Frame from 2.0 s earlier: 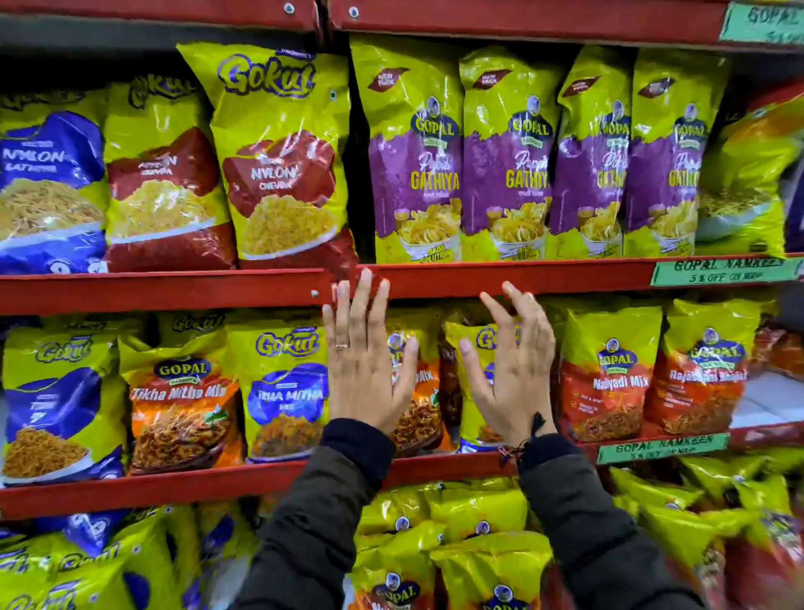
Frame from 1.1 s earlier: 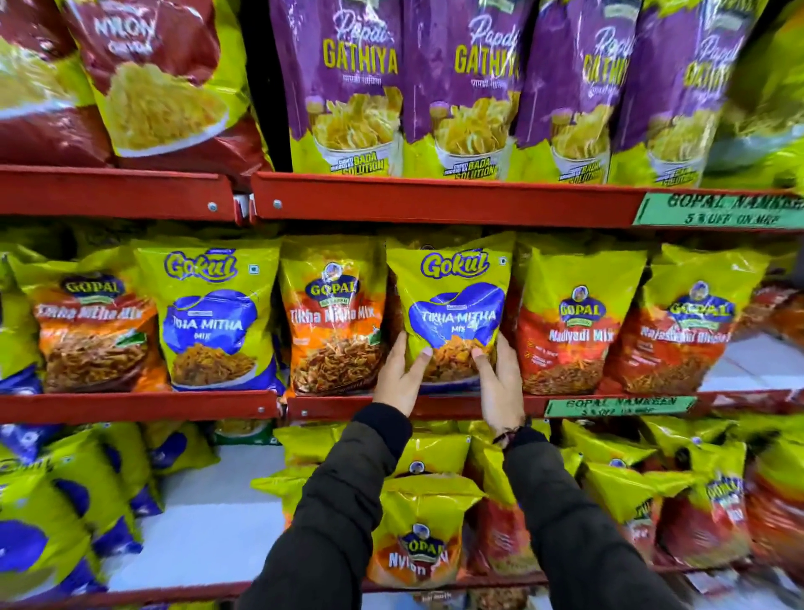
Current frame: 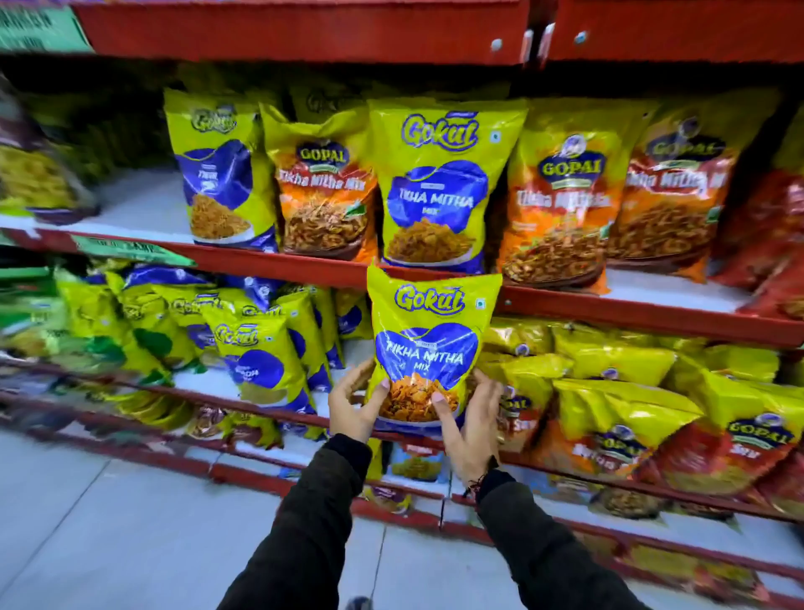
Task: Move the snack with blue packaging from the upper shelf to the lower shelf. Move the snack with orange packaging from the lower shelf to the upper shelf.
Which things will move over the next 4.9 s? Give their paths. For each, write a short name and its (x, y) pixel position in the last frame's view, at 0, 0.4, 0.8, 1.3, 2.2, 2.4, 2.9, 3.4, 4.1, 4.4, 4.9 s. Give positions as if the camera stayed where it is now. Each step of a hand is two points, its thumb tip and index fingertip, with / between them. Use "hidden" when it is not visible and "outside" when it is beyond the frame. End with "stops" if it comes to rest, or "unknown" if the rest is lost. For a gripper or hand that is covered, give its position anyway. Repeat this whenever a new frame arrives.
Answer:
blue and yellow Gokul Tikha Mitha snack bag: (427, 350) (399, 370) stops
orange and yellow Gopal Tikha Mitha snack bag: (324, 187) (324, 187) (324, 187) (324, 187) (324, 183) (314, 171) (319, 237) (464, 358) (569, 385) (583, 400) (618, 368)
left hand: (389, 379)/(376, 364) (367, 397)/(366, 381) (378, 383)/(373, 372) (325, 268)/(325, 242) (277, 187)/(283, 183) (260, 173)/(265, 171) (263, 238)/(275, 240) (401, 324)/(404, 345) (503, 337)/(489, 370) (524, 343)/(512, 396) (574, 308)/(557, 346)
right hand: (437, 392)/(464, 374) (407, 393)/(423, 380) (409, 393)/(430, 378) (372, 279)/(387, 251) (346, 203)/(359, 194) (335, 188)/(345, 186) (339, 258)/(362, 244) (543, 360)/(528, 340) (702, 363)/(688, 387) (725, 372)/(726, 431) (790, 347)/(767, 403)

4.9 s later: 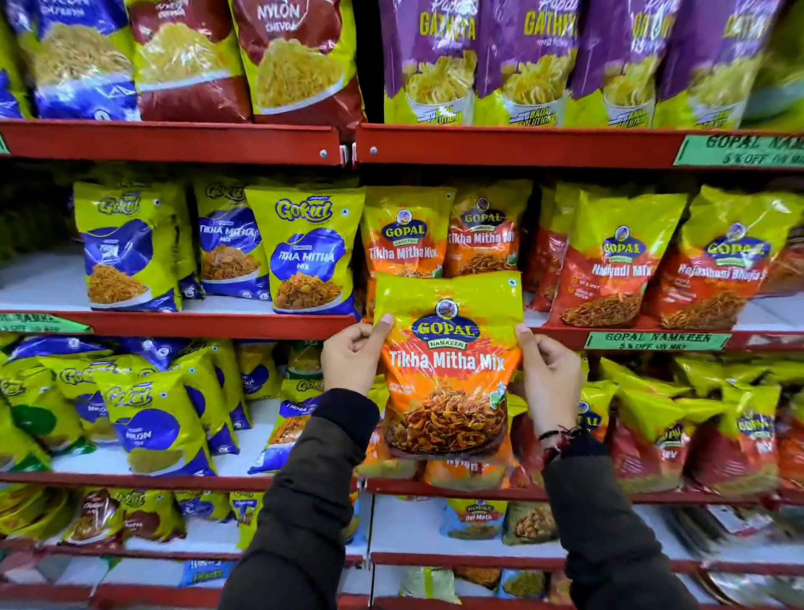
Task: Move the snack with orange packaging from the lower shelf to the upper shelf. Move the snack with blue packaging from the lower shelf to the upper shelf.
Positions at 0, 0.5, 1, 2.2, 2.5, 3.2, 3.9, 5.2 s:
blue and yellow Gokul Tikha Mitha snack bag: (293, 419) (293, 419) (293, 419) (293, 419) (293, 419) (296, 426) (202, 314) (221, 255)
orange and yellow Gopal Tikha Mitha snack bag: (446, 367) (511, 252) (505, 268) (508, 274) stops
left hand: (388, 316)/(383, 347) (460, 210)/(463, 226) (462, 224)/(460, 242) (302, 369)/(308, 345) (288, 392)/(297, 369) (269, 421)/(270, 425) (151, 323)/(147, 310) (176, 222)/(180, 225)
right hand: (521, 326)/(521, 369) (580, 218)/(569, 243) (564, 237)/(549, 259) (326, 373)/(333, 348) (302, 397)/(312, 374) (312, 428)/(309, 428) (220, 334)/(232, 317) (254, 229)/(269, 234)

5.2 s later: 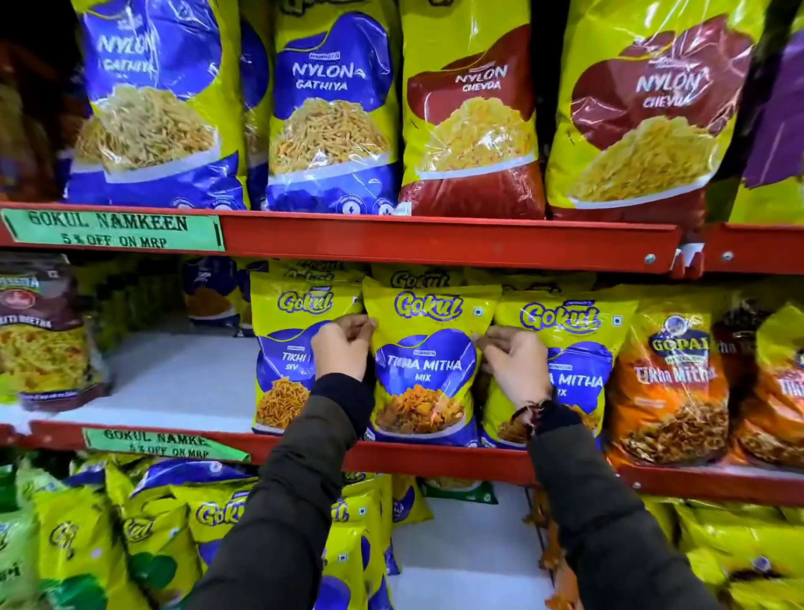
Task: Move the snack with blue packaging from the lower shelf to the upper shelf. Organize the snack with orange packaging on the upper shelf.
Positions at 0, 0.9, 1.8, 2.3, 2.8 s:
blue and yellow Gokul Tikha Mitha snack bag: (425, 366) (427, 359) (458, 369) stops
left hand: (372, 323)/(370, 325) (420, 375)/(413, 334) (797, 348)/(746, 321) (786, 313)/(777, 329) outside/(771, 305)
right hand: (476, 336)/(482, 338) (439, 367)/(461, 324) outside outside outside

